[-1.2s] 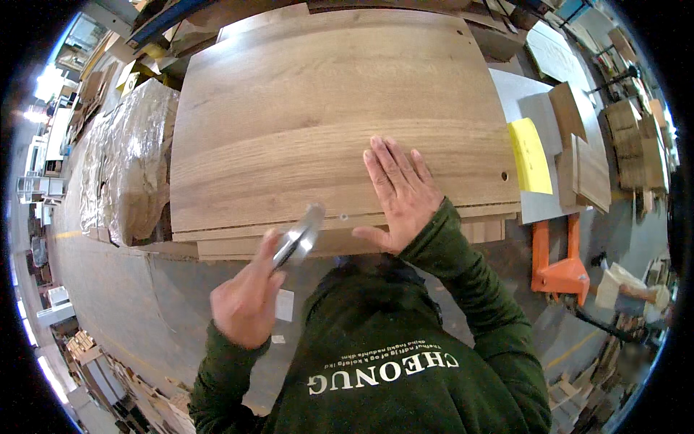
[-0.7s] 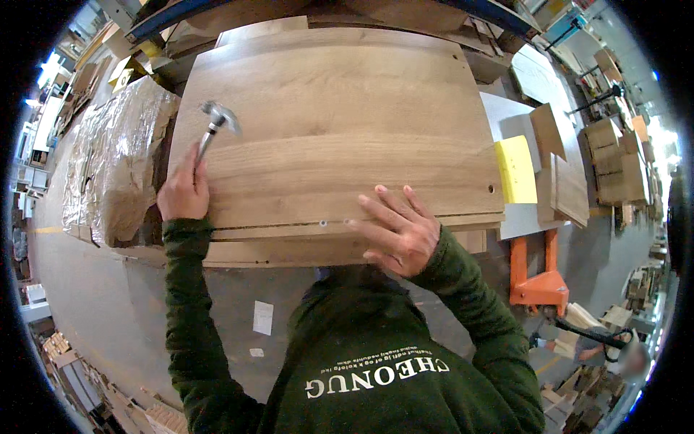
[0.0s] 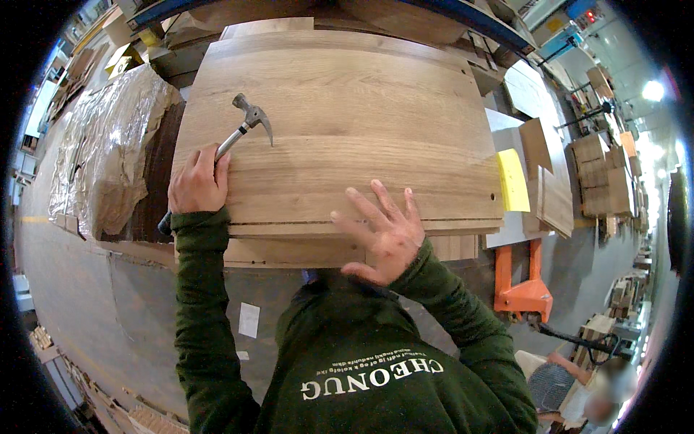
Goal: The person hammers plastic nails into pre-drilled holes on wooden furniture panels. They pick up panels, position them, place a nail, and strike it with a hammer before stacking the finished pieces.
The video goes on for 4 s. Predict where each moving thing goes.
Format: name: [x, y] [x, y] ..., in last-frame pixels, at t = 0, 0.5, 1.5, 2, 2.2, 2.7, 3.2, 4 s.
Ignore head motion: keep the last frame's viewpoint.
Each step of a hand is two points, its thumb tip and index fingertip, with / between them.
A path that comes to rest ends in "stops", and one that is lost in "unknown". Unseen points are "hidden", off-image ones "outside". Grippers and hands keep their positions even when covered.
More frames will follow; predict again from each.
metal claw hammer: [228, 143] [232, 141] [285, 234] [282, 232] [238, 216] [227, 161] [256, 122] [305, 136]
large oak-patterned wooden panel: [342, 125] [342, 125] [342, 125] [342, 125] [349, 137] [344, 111] [367, 104] [367, 104]
left hand: [226, 155]/[217, 150] [226, 155]/[218, 149] [275, 251]/[274, 231] [268, 250]/[268, 228] [245, 239]/[231, 214] [235, 184]/[220, 166] [271, 143]/[259, 126] [313, 145]/[292, 143]
right hand: [352, 267]/[346, 218] [369, 266]/[372, 220] [361, 233]/[397, 175] [364, 231]/[397, 178] [387, 235]/[416, 187] [380, 190]/[408, 155] [518, 218]/[516, 215] [431, 136]/[429, 136]

